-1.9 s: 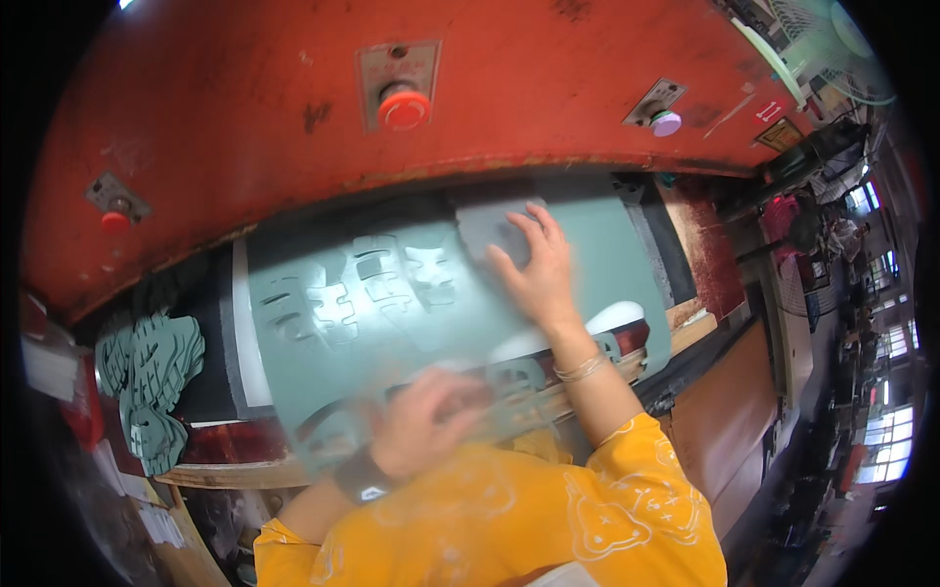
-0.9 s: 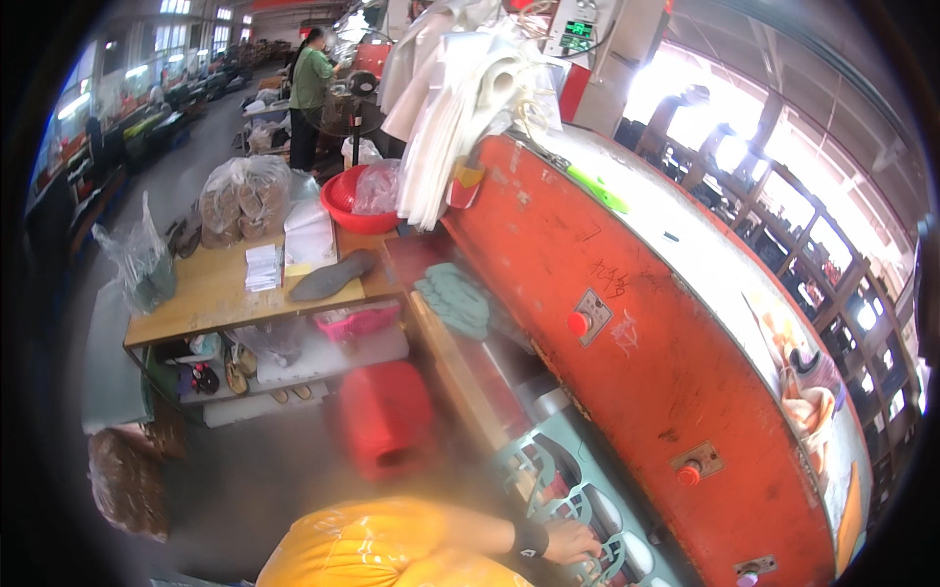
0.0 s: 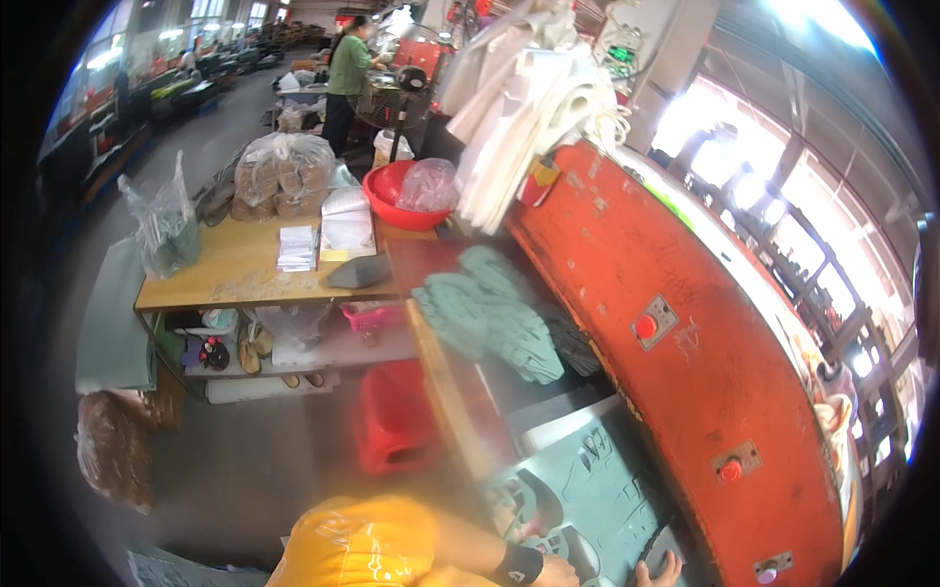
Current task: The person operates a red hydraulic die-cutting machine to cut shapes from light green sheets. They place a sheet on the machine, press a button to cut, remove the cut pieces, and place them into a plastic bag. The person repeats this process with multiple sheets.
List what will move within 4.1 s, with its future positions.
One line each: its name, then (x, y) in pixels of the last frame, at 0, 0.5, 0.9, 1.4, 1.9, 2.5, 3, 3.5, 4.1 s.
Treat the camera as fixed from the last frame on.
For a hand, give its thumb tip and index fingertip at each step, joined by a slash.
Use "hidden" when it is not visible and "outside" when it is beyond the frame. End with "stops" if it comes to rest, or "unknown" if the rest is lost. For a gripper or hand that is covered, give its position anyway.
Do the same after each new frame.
light green sheet: (587, 506) (593, 533) (609, 558) (623, 562) (620, 559) (604, 578) (583, 582) (595, 586) outside
grey metal cutting die: (660, 555) (641, 581) outside outside outside outside stops
left hand: outside outside/(648, 558) outside/(640, 569) outside outside outside outside/(580, 571) (569, 579)/(604, 554) outside
right hand: (636, 566)/(672, 548) outside/(646, 581) outside outside outside outside outside outside outside

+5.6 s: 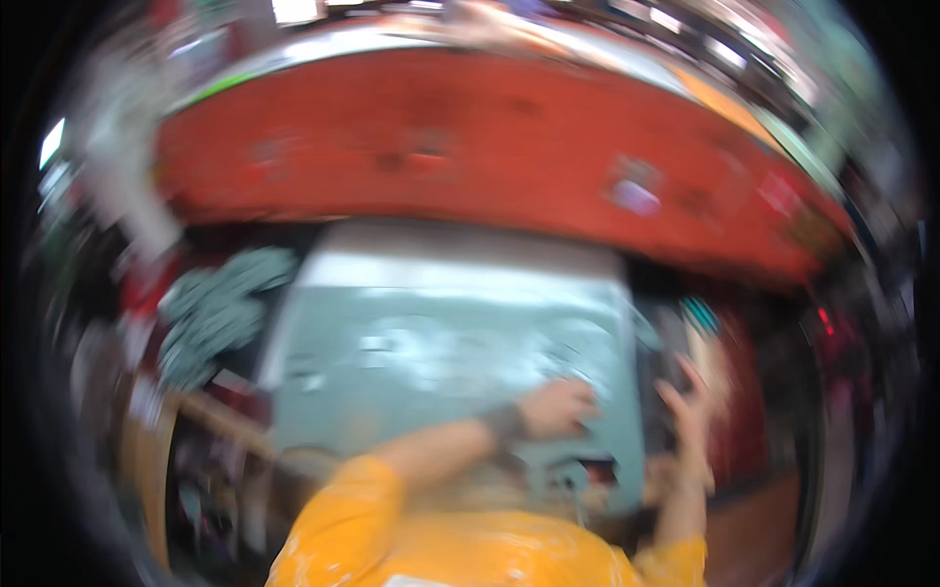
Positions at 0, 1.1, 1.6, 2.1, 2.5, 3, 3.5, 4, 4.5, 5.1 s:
light green sheet: (455, 374) (459, 336) (456, 323) (456, 336) (449, 324) (443, 330) (437, 307) (394, 321) stops
grey metal cutting die: (668, 382) (659, 325) stops
bunch of green cut pieces: (576, 357) (478, 144) (476, 308) (495, 277) (467, 204) (395, 153) (417, 297) (437, 256) (419, 243) (426, 243)
left hand: (579, 435)/(598, 415) (482, 140)/(500, 141) (473, 380)/(517, 347) (493, 291)/(500, 280) (448, 177)/(466, 180) (399, 159)/(413, 141) (415, 374)/(447, 341) (409, 234)/(432, 238) (420, 234)/(431, 227) (429, 235)/(443, 234)
right hand: (661, 394)/(680, 361) (610, 325)/(614, 321) (605, 319)/(607, 316) (513, 294)/(526, 283) (564, 305)/(560, 305) (557, 301)/(553, 300) (572, 295)/(569, 295) (481, 265)/(483, 253) (437, 263)/(448, 254) (439, 266)/(449, 267)

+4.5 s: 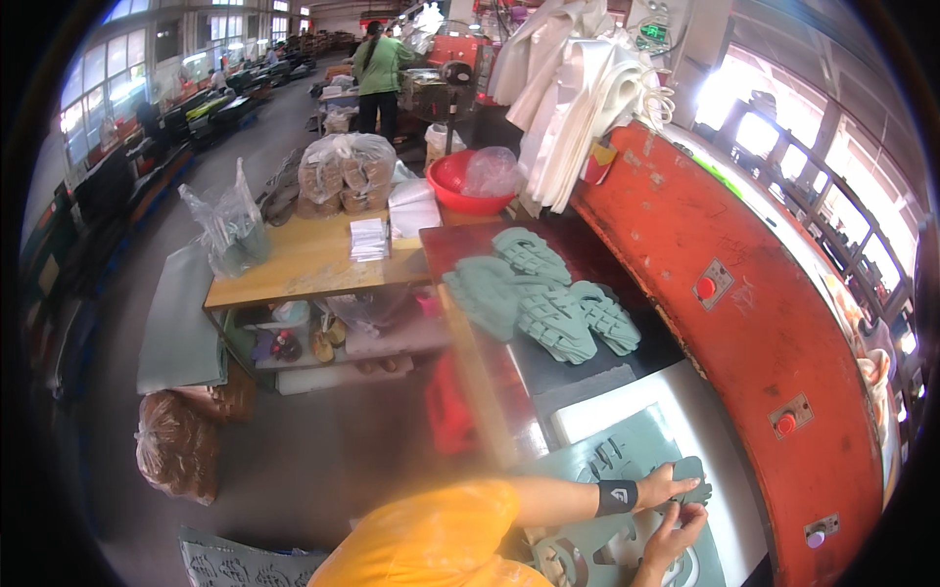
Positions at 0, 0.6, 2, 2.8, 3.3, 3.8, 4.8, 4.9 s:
light green sheet: (624, 521) (620, 524) (627, 539) (623, 542) (658, 551) (626, 532) (614, 517) (612, 514)
bunch of green cut pieces: (687, 481) (691, 488) (678, 486) (699, 423) (702, 449) (719, 312) (648, 407) (655, 393)
left hand: (698, 482)/(703, 476) (702, 490)/(703, 490) (689, 493)/(680, 494) (711, 366)/(718, 382) (716, 410)/(718, 424) (725, 276)/(734, 284) (661, 384)/(664, 390) (661, 353)/(668, 362)
right hand: (679, 505)/(690, 506) (679, 511)/(681, 516) (682, 509)/(677, 519) (659, 550)/(654, 563) (659, 467)/(671, 471) (621, 509)/(626, 516) stops

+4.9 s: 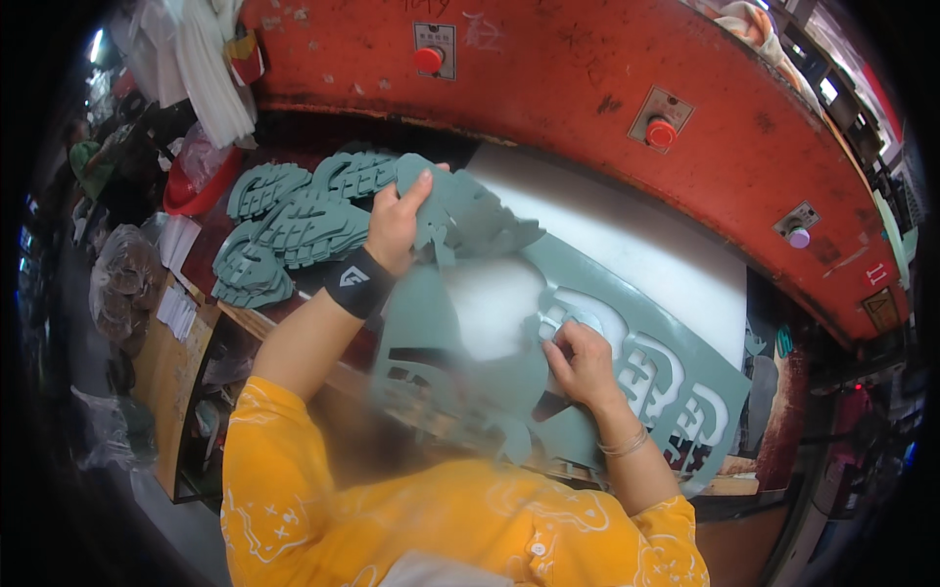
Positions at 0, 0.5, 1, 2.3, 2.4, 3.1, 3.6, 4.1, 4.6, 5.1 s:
light green sheet: (543, 352) (564, 351) (564, 366) (527, 354) (528, 356) (579, 390) (622, 570) hidden outside outside
bunch of green cut pieces: (463, 213) (480, 233) (461, 201) (204, 168) (203, 158) hidden hidden hidden hidden hidden
left hand: (428, 171)/(451, 170) (454, 196)/(476, 194) (433, 148)/(458, 153) (198, 120)/(193, 131) (206, 122)/(200, 129) (454, 256)/(464, 227) (603, 270)/(628, 255) unknown
right hand: (550, 343)/(563, 344) (444, 295)/(463, 290) (478, 260)/(501, 237) (539, 326)/(549, 328) (553, 330)/(562, 332) (713, 469)/(728, 464) outside unknown

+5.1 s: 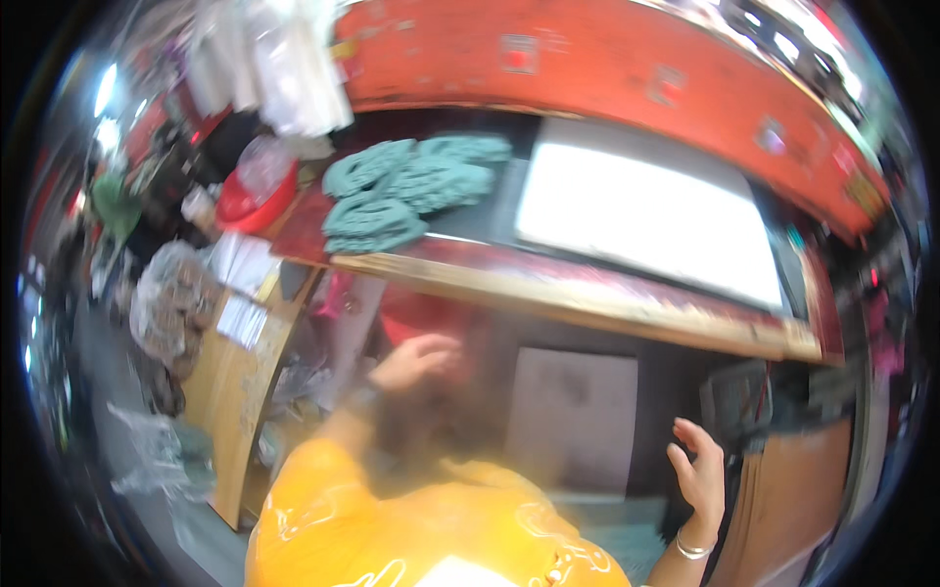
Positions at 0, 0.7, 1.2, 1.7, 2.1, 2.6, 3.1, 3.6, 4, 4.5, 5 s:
stack of green cut pieces: (372, 225) (378, 236) (329, 221) (312, 216) (306, 224) (308, 224) (305, 216) (315, 229) stops
clear plastic bag: hidden hidden hidden hidden hidden hidden hidden hidden (280, 81) (276, 70) (226, 120)
left hand: (437, 353)/(447, 345) (363, 216)/(368, 228) (326, 238)/(341, 218) (298, 247)/(298, 204) (301, 246)/(297, 216) (300, 247)/(298, 216) (295, 236)/(293, 213) (300, 231)/(305, 214) (283, 109)/(269, 102) (276, 93)/(272, 99) (244, 191)/(241, 196)
right hand: (670, 451)/(676, 426) (410, 215)/(423, 231) (344, 226)/(352, 212) (344, 244)/(351, 212) (339, 244)/(340, 216) (341, 244)/(340, 218) (333, 235)/(336, 210) (342, 251)/(354, 214) (372, 226)/(380, 210) (386, 226)/(394, 218) (251, 161)/(250, 142)

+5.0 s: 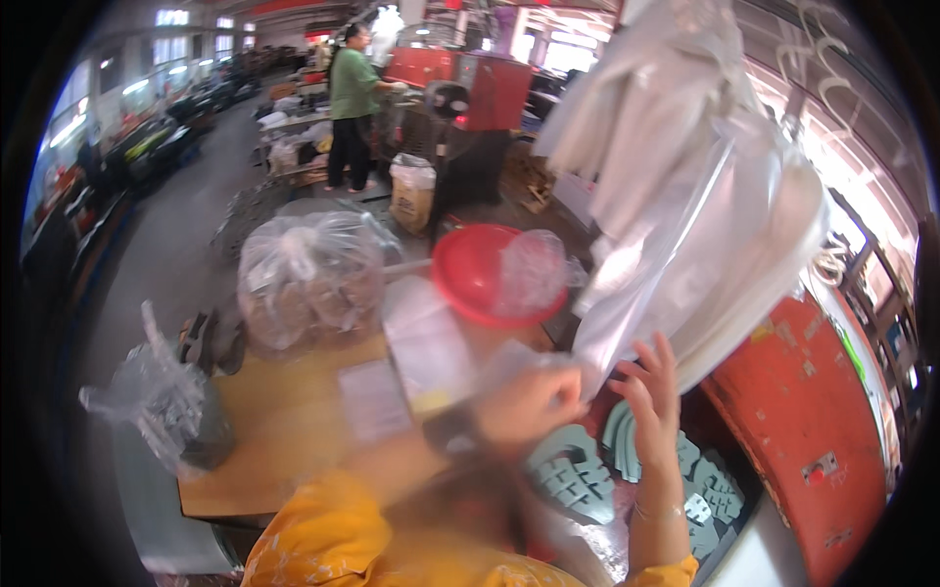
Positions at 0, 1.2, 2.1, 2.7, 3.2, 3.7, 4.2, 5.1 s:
clear plastic bag: (639, 286) (201, 409) (236, 402) (262, 412) (251, 402) (285, 424) (261, 385) (224, 334)
left hand: (574, 406)/(560, 401) (183, 396)/(197, 367) (201, 368)/(188, 338) (213, 424)/(221, 426) (160, 440)/(160, 446) (239, 410)/(245, 390) (214, 423)/(212, 418) (234, 441)/(225, 418)
right hand: (620, 390)/(634, 352) (243, 417)/(241, 404) (269, 409)/(281, 412) (282, 394)/(278, 400) (328, 322)/(332, 332) (328, 390)/(324, 367) (314, 355)/(297, 341) (351, 372)/(348, 347)

